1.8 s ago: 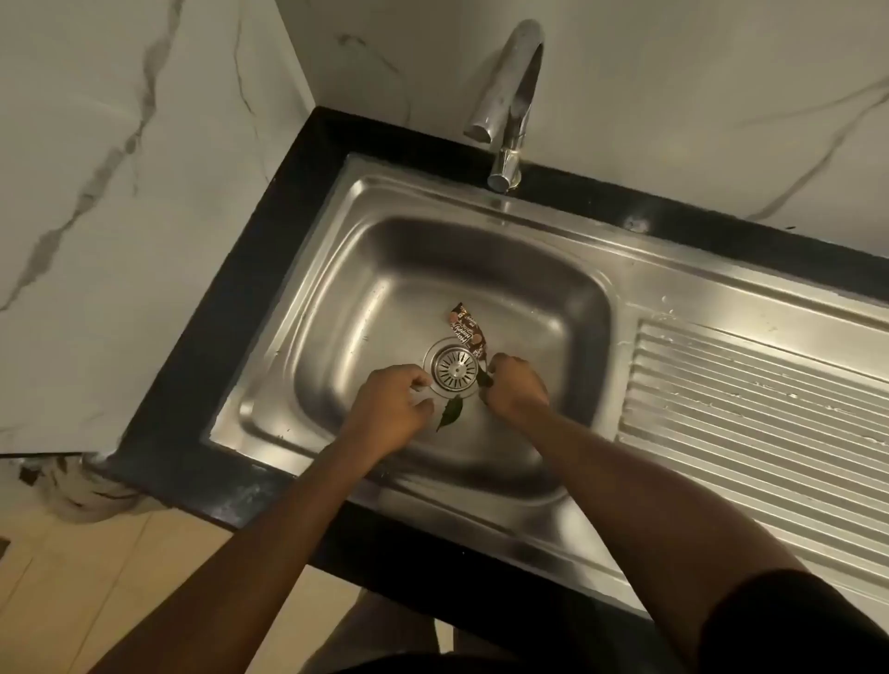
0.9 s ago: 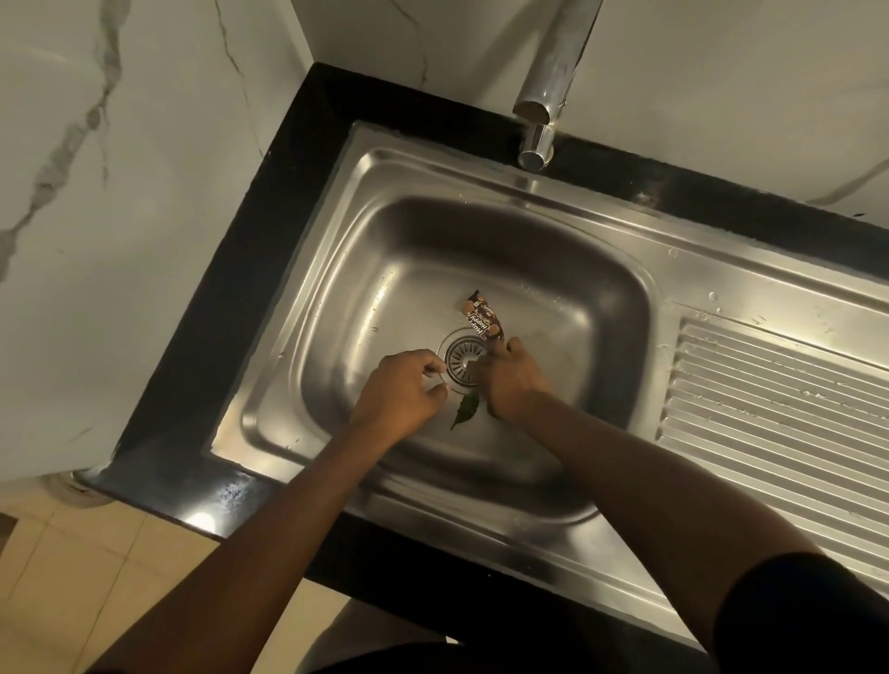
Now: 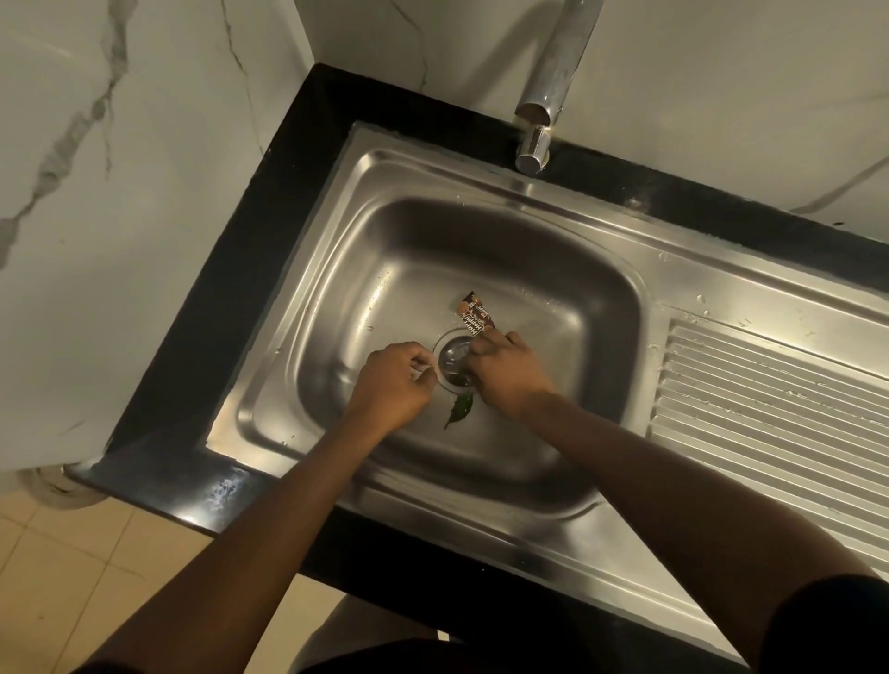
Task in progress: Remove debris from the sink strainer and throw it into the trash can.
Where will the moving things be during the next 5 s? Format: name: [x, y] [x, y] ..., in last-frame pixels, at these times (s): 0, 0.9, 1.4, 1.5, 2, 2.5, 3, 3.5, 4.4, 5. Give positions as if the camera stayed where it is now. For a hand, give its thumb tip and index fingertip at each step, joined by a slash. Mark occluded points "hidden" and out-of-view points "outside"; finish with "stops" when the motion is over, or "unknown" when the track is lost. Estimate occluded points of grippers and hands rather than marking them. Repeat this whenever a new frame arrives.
round steel sink strainer: [463, 360] [551, 293] [669, 208] [668, 205] [659, 209] stops
left hand: [432, 368]/[431, 359] [520, 289]/[521, 274] [511, 301]/[515, 294] [499, 306]/[502, 299] [458, 309]/[461, 295] [420, 360]/[418, 337] [405, 380]/[411, 368] [442, 397]/[443, 385] [459, 402]/[469, 376] [461, 403]/[475, 390]
right hand: [476, 379]/[464, 364] [578, 304]/[573, 301] [672, 232]/[686, 229] [670, 226]/[682, 228] [639, 250]/[641, 249] [516, 366]/[519, 357] [501, 373]/[495, 372] [469, 387]/[458, 351] [487, 329]/[487, 295] [487, 327]/[479, 314]

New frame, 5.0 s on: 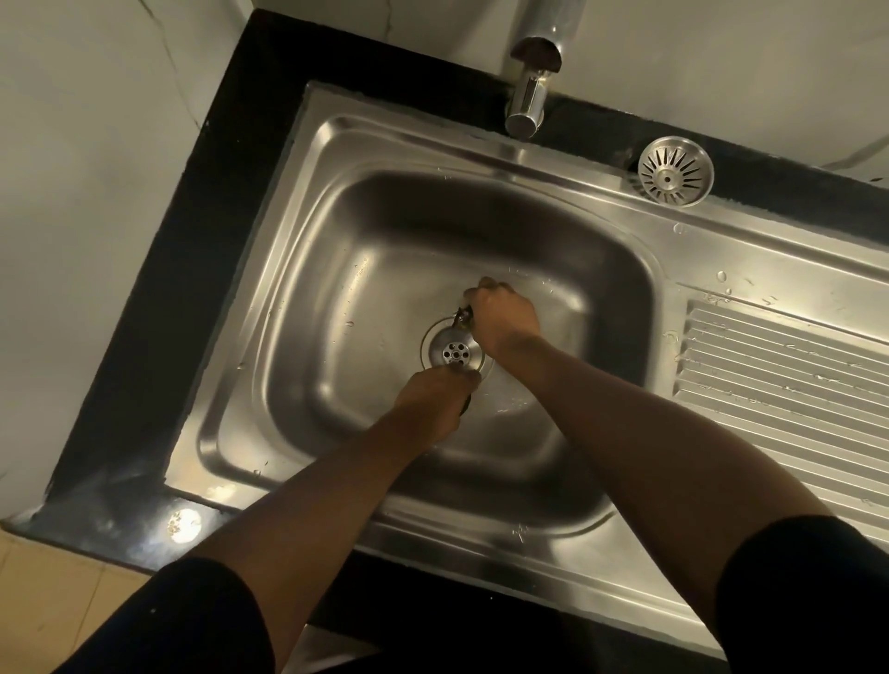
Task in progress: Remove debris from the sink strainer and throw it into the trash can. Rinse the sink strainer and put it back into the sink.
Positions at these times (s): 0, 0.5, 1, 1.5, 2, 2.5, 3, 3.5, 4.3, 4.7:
brown wrapper with green leaves: [465, 314] [500, 337] [523, 383] [306, 530] outside [213, 588] [259, 521] [235, 550] hidden hidden
green leaf with pale scrap: [465, 403] [454, 397] [437, 388] [197, 576] outside [158, 638] [244, 551] hidden hidden hidden
left hand: [456, 401]/[470, 385] [452, 401]/[457, 397] [441, 396]/[431, 389] [203, 579]/[183, 571] outside [160, 641]/[147, 654] [244, 556]/[235, 558] [205, 589]/[205, 578] outside outside
right hand: [479, 315]/[470, 300] [507, 342]/[502, 334] [522, 390]/[535, 368] [307, 548]/[302, 508] outside [211, 600]/[225, 579] [260, 530]/[266, 517] [245, 550]/[248, 536] outside outside

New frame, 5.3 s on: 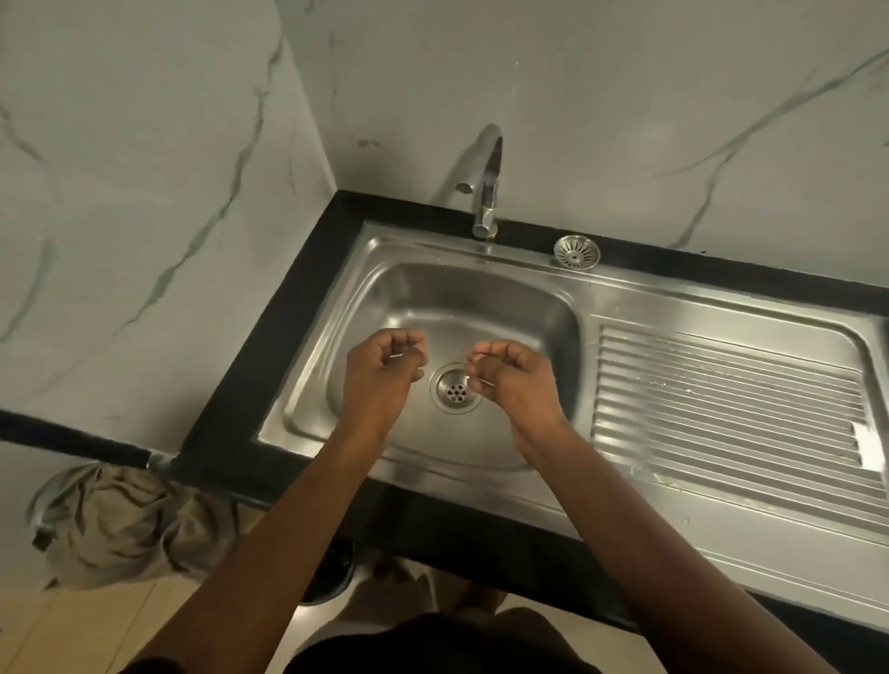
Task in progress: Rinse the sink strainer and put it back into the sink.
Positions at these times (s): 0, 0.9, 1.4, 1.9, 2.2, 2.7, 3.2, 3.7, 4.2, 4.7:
round steel sink strainer: [576, 252] [576, 252] [576, 252] [574, 252] [526, 259] [460, 282] [452, 275] [468, 279] [456, 283] [444, 271]
left hand: [418, 351]/[422, 340] [492, 207]/[484, 215] [478, 215]/[481, 207] [447, 254]/[451, 246] [446, 266]/[453, 267] [443, 286]/[444, 289] [444, 291]/[455, 305] [460, 275]/[461, 293] [451, 275]/[454, 278] [441, 269]/[446, 272]
right hand: [478, 363]/[473, 356] [505, 302]/[506, 295] [572, 268]/[575, 271] [575, 269]/[584, 273] [539, 269]/[545, 265] [479, 296]/[476, 289] [463, 253]/[459, 264] [484, 261]/[481, 269] [472, 288]/[468, 280] [463, 274]/[456, 262]

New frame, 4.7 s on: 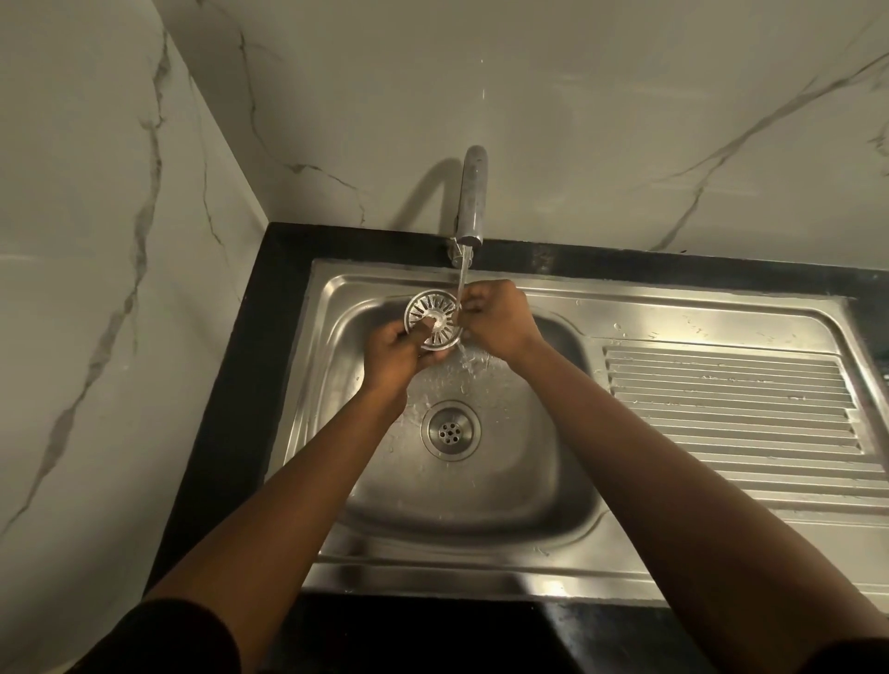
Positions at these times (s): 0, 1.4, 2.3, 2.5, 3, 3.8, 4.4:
round steel sink strainer: [433, 320] [452, 335] [449, 328] [445, 325] [465, 332] [469, 334] [494, 364]
left hand: [432, 320]/[436, 320] [433, 319]/[441, 326] [420, 314]/[431, 319] [411, 322]/[432, 341] [450, 341]/[447, 340] [425, 307]/[427, 305] [442, 277]/[447, 253]
right hand: [457, 322]/[448, 309] [450, 350]/[439, 346] [468, 318]/[458, 313] [461, 321]/[454, 317] [497, 350]/[478, 329] [498, 333]/[487, 337] [520, 361]/[515, 360]

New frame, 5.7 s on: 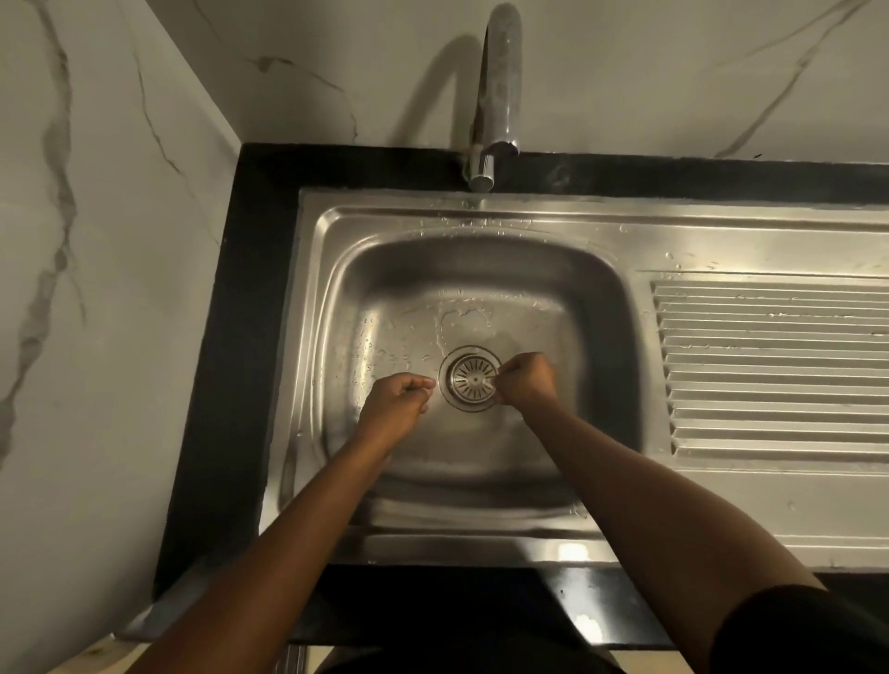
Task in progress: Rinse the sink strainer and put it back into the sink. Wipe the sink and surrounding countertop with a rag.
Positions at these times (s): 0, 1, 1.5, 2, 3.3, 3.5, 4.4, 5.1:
left hand: [422, 392]/[432, 386] [440, 378]/[452, 375] [499, 394]/[501, 380] [712, 445]/[726, 441] outside outside outside outside
right hand: [491, 382]/[499, 376] [506, 380]/[499, 371] [540, 426]/[531, 399] [790, 485]/[771, 468] outside outside outside outside

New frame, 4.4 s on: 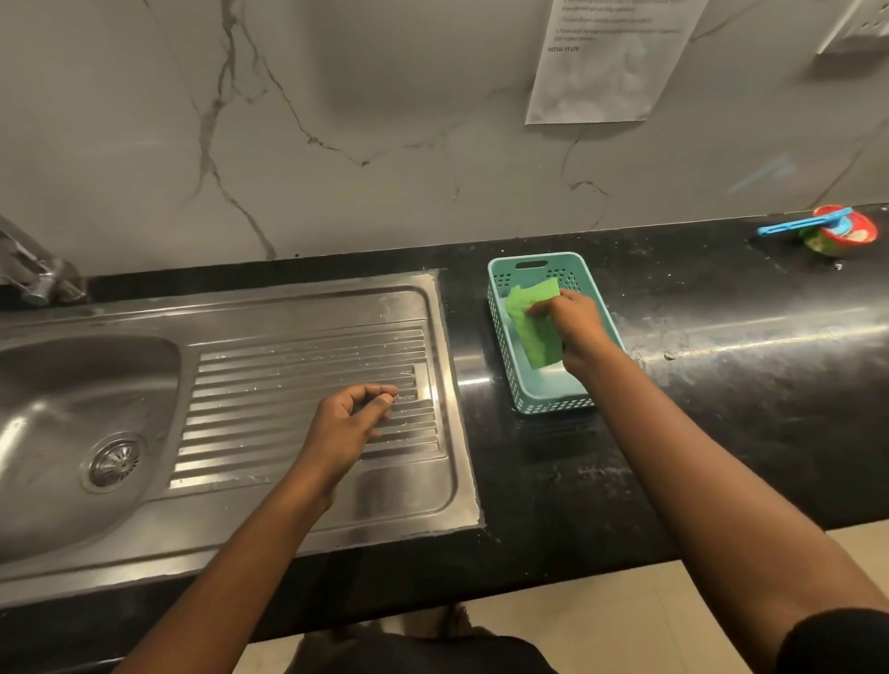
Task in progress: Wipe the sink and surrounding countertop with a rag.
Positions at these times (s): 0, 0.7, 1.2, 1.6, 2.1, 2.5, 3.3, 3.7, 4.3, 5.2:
green rag: [536, 321] [405, 260] [426, 323] [437, 377] [437, 478] [269, 497] [398, 506] [165, 548] [279, 558] [277, 455]
left hand: [382, 396]/[396, 389] [316, 400]/[329, 389] [307, 402]/[320, 393] [301, 410]/[315, 401] [279, 418]/[294, 411] [197, 437]/[213, 430] [140, 424]/[161, 418] [149, 422]/[167, 417] [140, 415]/[161, 410] [116, 416]/[140, 411]
right hand: [530, 315]/[529, 300] [420, 270]/[401, 252] [418, 343]/[413, 312] [420, 400]/[426, 367] [419, 497]/[420, 446] [232, 532]/[244, 467] [402, 535]/[374, 499] [136, 590]/[137, 546] [290, 597]/[262, 553] [256, 488]/[287, 435]

